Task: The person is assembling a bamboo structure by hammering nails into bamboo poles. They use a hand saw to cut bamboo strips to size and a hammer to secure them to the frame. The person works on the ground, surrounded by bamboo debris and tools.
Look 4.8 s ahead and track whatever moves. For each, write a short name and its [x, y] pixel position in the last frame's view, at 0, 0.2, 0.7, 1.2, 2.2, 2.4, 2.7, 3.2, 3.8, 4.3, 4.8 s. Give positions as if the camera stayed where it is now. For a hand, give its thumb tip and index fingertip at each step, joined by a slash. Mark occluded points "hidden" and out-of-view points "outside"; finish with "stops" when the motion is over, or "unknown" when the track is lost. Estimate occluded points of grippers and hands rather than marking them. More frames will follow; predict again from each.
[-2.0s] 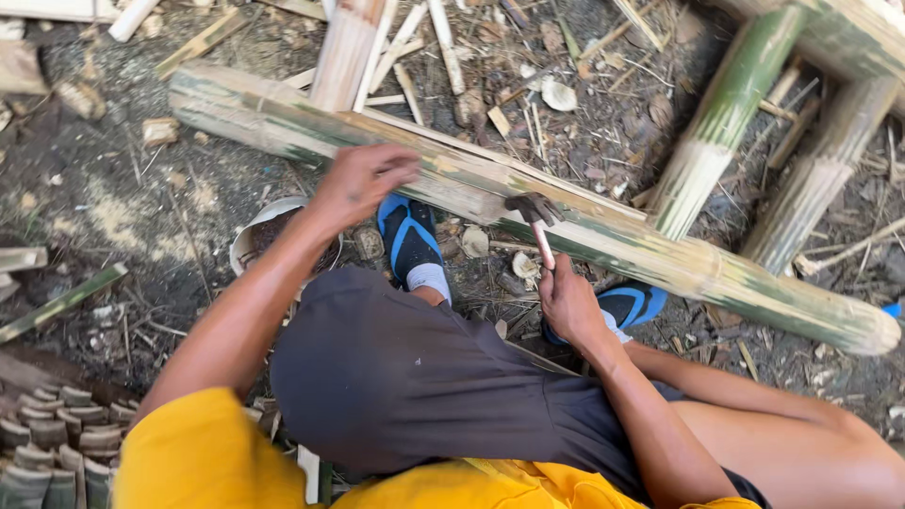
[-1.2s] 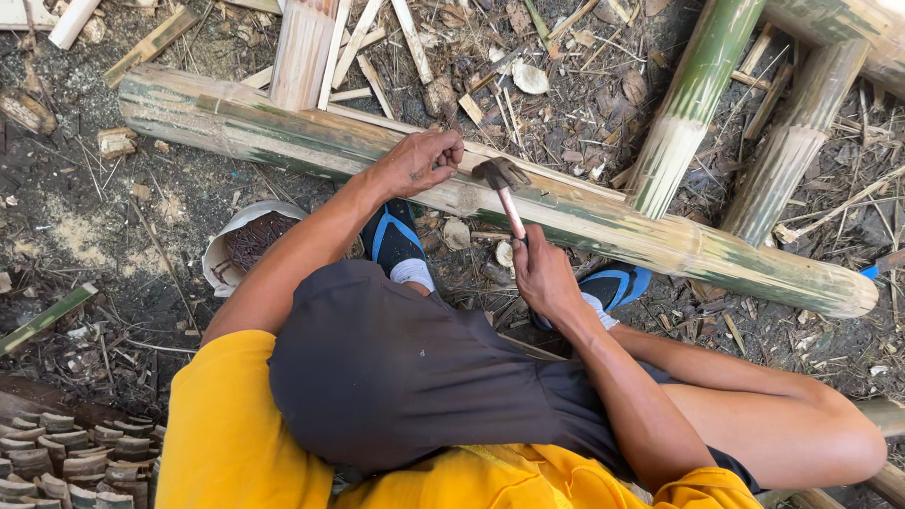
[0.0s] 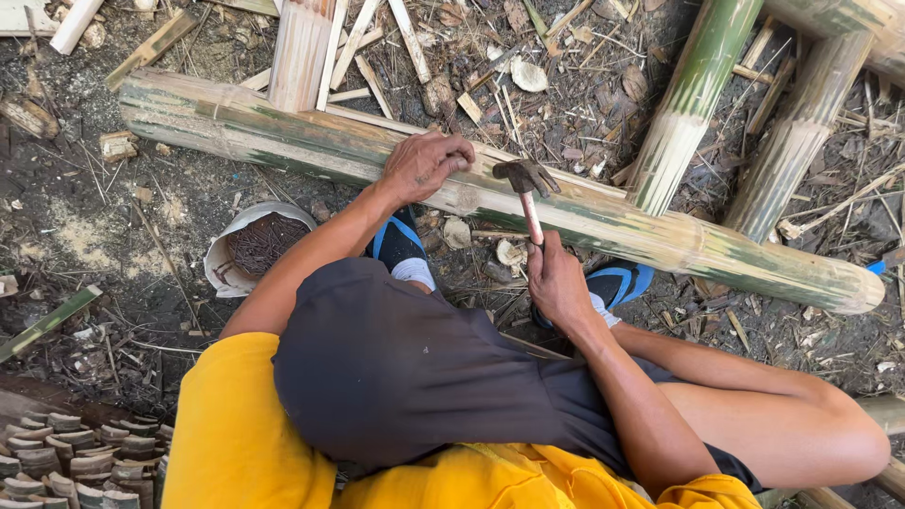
claw hammer: [529, 206] [528, 200] [541, 206] [504, 200] [536, 171] [535, 174] [540, 181] [572, 200] [562, 204] [539, 191] [498, 169]
left hand: [468, 167]/[470, 165] [470, 175]/[472, 172] [466, 181]/[471, 176] [443, 154]/[472, 123] [288, 248]/[283, 243] [243, 217]/[242, 201] [465, 171]/[471, 167] [490, 180]/[491, 174] [492, 180]/[491, 174] [490, 176]/[491, 172] [448, 170]/[450, 154]
right hand: [532, 245]/[541, 241] [533, 243]/[539, 231] [538, 251]/[543, 239] [517, 239]/[530, 225] [537, 207]/[545, 196] [536, 207]/[544, 197] [535, 215]/[547, 188] [578, 246]/[573, 223] [556, 241]/[563, 214] [547, 233]/[551, 221] [494, 211]/[509, 183]

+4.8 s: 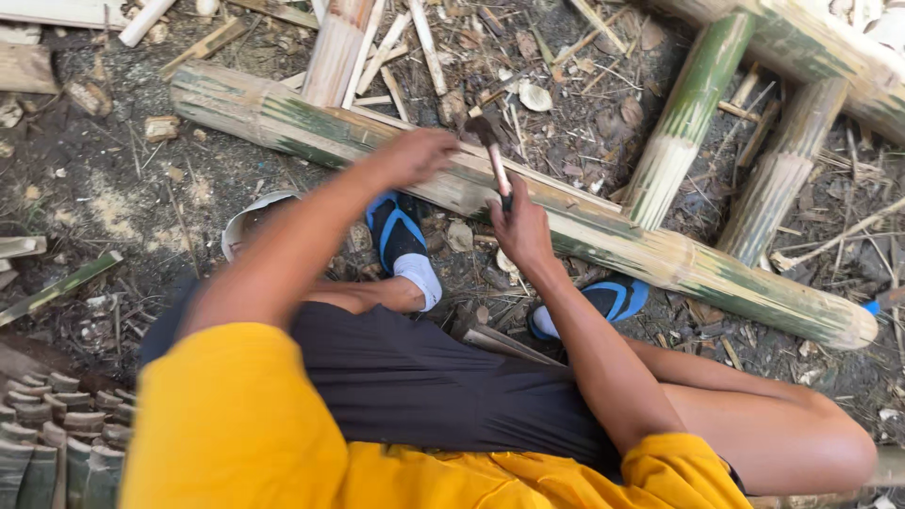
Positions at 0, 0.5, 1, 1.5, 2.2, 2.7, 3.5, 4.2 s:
claw hammer: [498, 164] [515, 157] [536, 160] [534, 156] [579, 166] [553, 173] [518, 176] [515, 150]
left hand: [452, 165]/[455, 151] [300, 240]/[293, 244] [270, 168]/[286, 172] [483, 171]/[484, 164] [486, 172]/[487, 169] [485, 173]/[488, 169] [476, 170]/[484, 170] [292, 251]/[300, 241]
right hand: [493, 203]/[508, 178] [514, 190]/[523, 180] [525, 192]/[538, 190] [526, 191]/[537, 185] [574, 212]/[575, 193] [549, 218]/[554, 194] [519, 212]/[527, 197] [500, 180]/[513, 181]

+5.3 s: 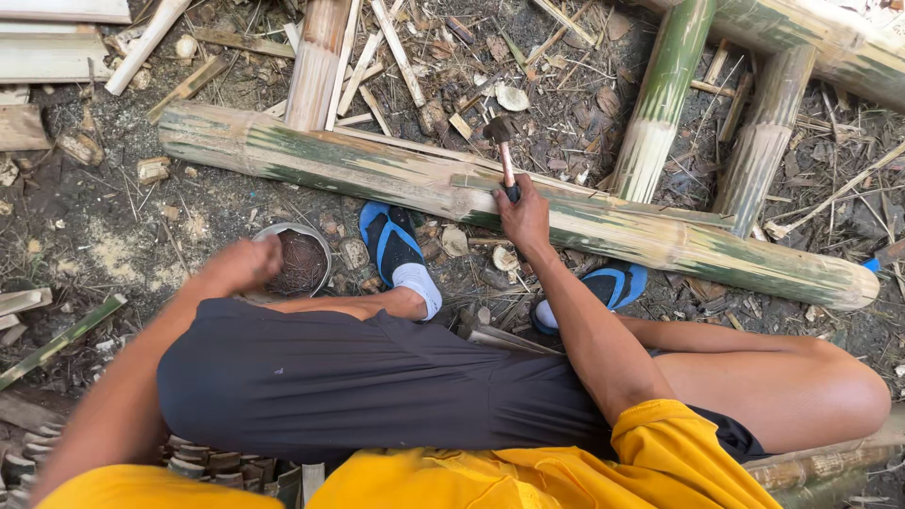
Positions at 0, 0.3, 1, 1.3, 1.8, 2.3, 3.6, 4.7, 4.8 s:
claw hammer: [506, 160] [509, 161] [524, 165] [510, 188] [514, 183] [621, 200] [712, 30] [713, 21] [686, 46]
thin bamboo strip: [594, 202] [594, 202] [594, 202] [594, 202] [594, 202] [566, 203] [572, 40] outside outside
left hand: [274, 252]/[271, 242] [367, 127]/[374, 134] [466, 173]/[466, 169] [467, 174]/[467, 169] [465, 175]/[465, 169] [499, 196]/[499, 190] outside outside outside
right hand: [497, 189]/[509, 187] [500, 191]/[510, 188] [529, 206]/[532, 177] [520, 224]/[522, 201] [519, 227]/[524, 205] [578, 203]/[588, 204] [677, 67]/[689, 59] [672, 39]/[686, 38] [669, 53]/[671, 65]

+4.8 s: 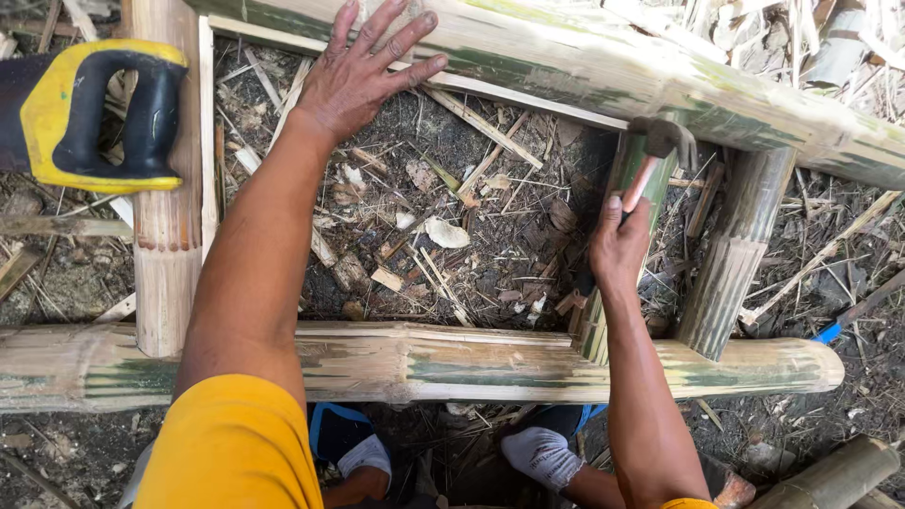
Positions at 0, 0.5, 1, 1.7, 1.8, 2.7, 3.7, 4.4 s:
claw hammer: [639, 181] [638, 173] [486, 124] [262, 52] [251, 51] [271, 47] [326, 160] [318, 142]
thin bamboo strip: [421, 75] [413, 78] [435, 89] [452, 87] [461, 89] [454, 86] [439, 110] [439, 110]
left hand: [364, 68]/[446, 62] [352, 61]/[441, 56] [386, 69]/[388, 86] [385, 56]/[389, 43] [383, 59]/[388, 45] [390, 53]/[398, 53] [456, 45]/outside [449, 32]/[468, 0]
right hand: [620, 194]/[623, 195] [617, 195]/[612, 201] [487, 174]/[494, 128] [308, 101]/[261, 37] [306, 100]/[262, 42] [329, 98]/[292, 39] [394, 203]/[375, 177] [370, 206]/[366, 184]

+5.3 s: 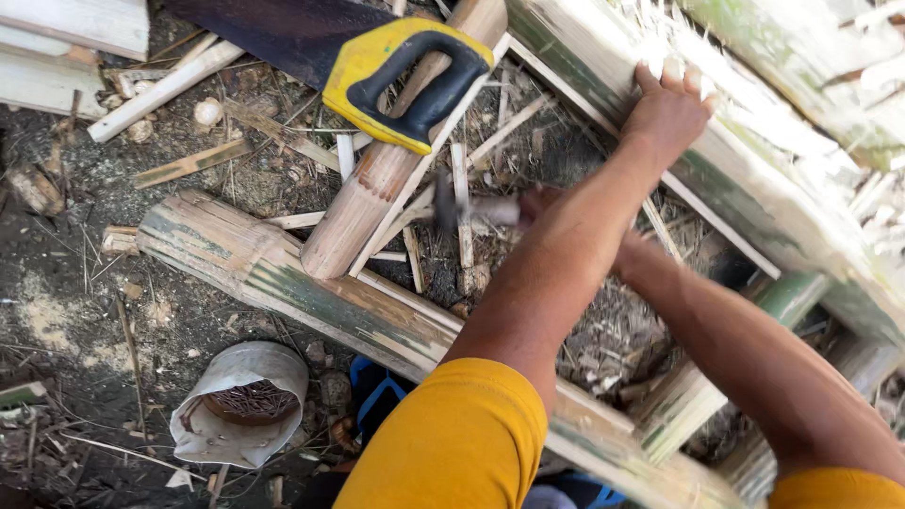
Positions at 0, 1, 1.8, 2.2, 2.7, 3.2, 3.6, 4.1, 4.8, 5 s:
claw hammer: [491, 211] [521, 238] [684, 307] [622, 314] [599, 307] [662, 281] [607, 313] [630, 300] [628, 307] [659, 284]
left hand: [683, 105]/[710, 90] [669, 128]/[690, 108] [644, 213]/[764, 175] [654, 211]/[771, 179] [649, 215]/[766, 191] [642, 214]/[760, 189] [646, 213]/[761, 188] [648, 218]/[765, 197] [639, 217]/[761, 193] [638, 219]/[758, 196]
right hand: [544, 185]/[531, 199] [546, 284]/[556, 268] [662, 319]/[655, 313] [615, 304]/[617, 299] [594, 295]/[596, 288] [638, 287]/[637, 284] [592, 310]/[595, 300] [617, 299]/[619, 294] [631, 292]/[630, 284] [637, 290]/[632, 284]

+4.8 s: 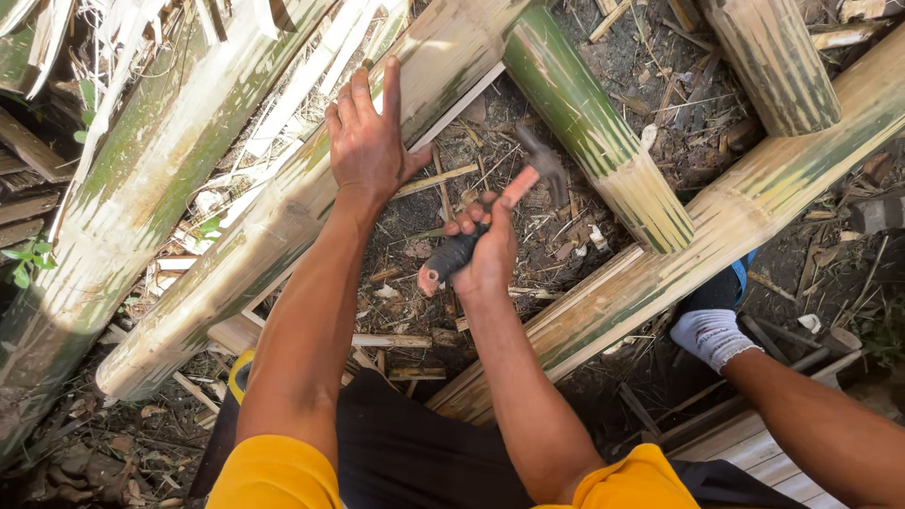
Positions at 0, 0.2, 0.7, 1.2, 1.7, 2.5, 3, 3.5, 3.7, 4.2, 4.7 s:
claw hammer: [518, 188] [500, 146] [494, 163] [531, 212] [521, 179] [524, 275] [470, 217] [529, 286] [507, 253] [467, 208] [517, 244]
left hand: [428, 155]/[385, 56] [429, 157]/[387, 60] [427, 153]/[385, 55] [424, 151]/[375, 54] [421, 151]/[377, 57] [359, 246]/[309, 164] [362, 256]/[313, 181] stops
right hand: [501, 181]/[484, 188] [498, 176]/[484, 187] [499, 192]/[484, 196] [499, 184]/[489, 189] [494, 169]/[479, 174] [508, 270]/[498, 279] [465, 226]/[461, 241] [504, 250]/[490, 257] [492, 250]/[479, 257] [464, 218]/[454, 233] [507, 238]/[492, 244]

